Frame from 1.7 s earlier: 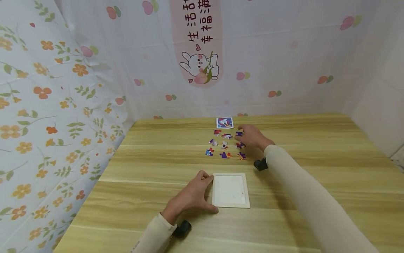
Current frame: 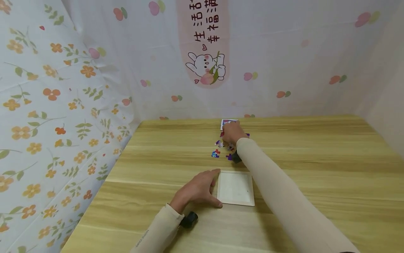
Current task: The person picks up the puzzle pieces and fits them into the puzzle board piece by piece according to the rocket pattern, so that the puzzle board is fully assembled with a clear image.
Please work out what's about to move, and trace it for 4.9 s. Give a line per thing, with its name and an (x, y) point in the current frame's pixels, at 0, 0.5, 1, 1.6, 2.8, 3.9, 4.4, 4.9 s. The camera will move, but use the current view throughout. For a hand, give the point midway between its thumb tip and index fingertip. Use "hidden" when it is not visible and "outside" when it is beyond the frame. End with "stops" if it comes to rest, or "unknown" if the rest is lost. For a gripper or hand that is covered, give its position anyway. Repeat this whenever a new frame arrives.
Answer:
red and pink corner puzzle piece: (223, 134) (222, 136) (227, 134) (232, 147) (228, 175) stops
right hand: (227, 140) (229, 136) (228, 130) (236, 145) (232, 173) (229, 173) (230, 172) (233, 151)

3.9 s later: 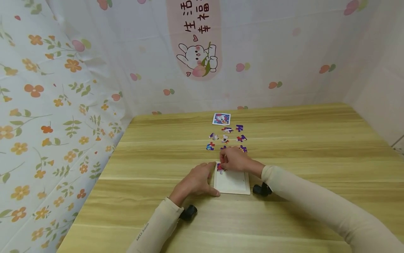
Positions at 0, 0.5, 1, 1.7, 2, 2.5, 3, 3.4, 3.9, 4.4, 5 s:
purple, white and red edge puzzle piece: (227, 129) (227, 129) (227, 129) (227, 129) (224, 129) (225, 129) (227, 129) (230, 135) (233, 149) (235, 165) (233, 166)
right hand: (224, 166) (225, 165) (227, 144) (231, 128) (230, 129) (231, 131) (232, 129) (234, 134) (237, 147) (239, 163) (237, 164)

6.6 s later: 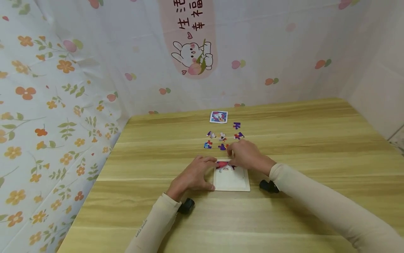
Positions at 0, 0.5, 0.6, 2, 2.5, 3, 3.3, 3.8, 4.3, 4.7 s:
purple corner puzzle piece: (237, 125) (237, 125) (237, 125) (237, 125) (237, 125) (239, 125) (241, 131) (243, 135) (244, 149) (241, 161)
right hand: (231, 162) (232, 160) (232, 160) (241, 130) (241, 126) (241, 127) (245, 126) (247, 131) (248, 145) (245, 157)

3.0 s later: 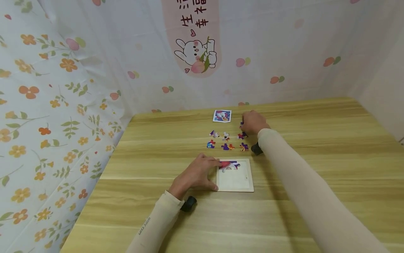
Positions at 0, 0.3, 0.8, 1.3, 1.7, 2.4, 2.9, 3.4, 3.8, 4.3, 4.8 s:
purple corner puzzle piece: (242, 125) (245, 131) (246, 135) (248, 150) (244, 162) stops
right hand: (245, 126) (249, 126) (251, 131) (252, 146) (249, 158) (247, 160) (248, 160) (246, 161) (245, 167) (245, 164) (243, 155)

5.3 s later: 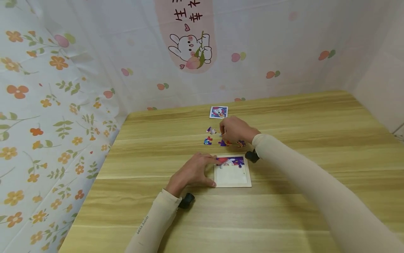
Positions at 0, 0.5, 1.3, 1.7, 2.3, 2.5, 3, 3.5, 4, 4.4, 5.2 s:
white and lilac edge puzzle piece: (211, 131) (211, 131) (210, 132) (210, 132) (216, 139) (220, 142) (225, 152) (223, 164) (222, 168) stops
right hand: (225, 137) (216, 132) (216, 131) (214, 131) (221, 137) (224, 141) (230, 151) (229, 161) (226, 166) stops

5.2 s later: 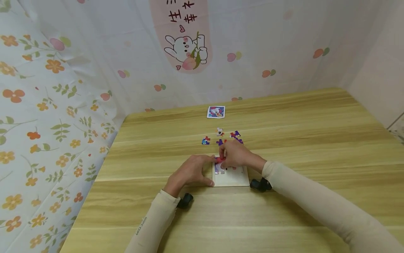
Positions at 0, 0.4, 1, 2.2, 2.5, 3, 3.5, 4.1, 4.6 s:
small white patterned puzzle piece: (220, 131) (220, 131) (220, 131) (220, 131) (220, 131) (219, 132) (218, 132) (222, 134) (227, 139)
right hand: (223, 165) (224, 165) (224, 164) (228, 138) (225, 132) (223, 132) (222, 130) (224, 130) (229, 137)

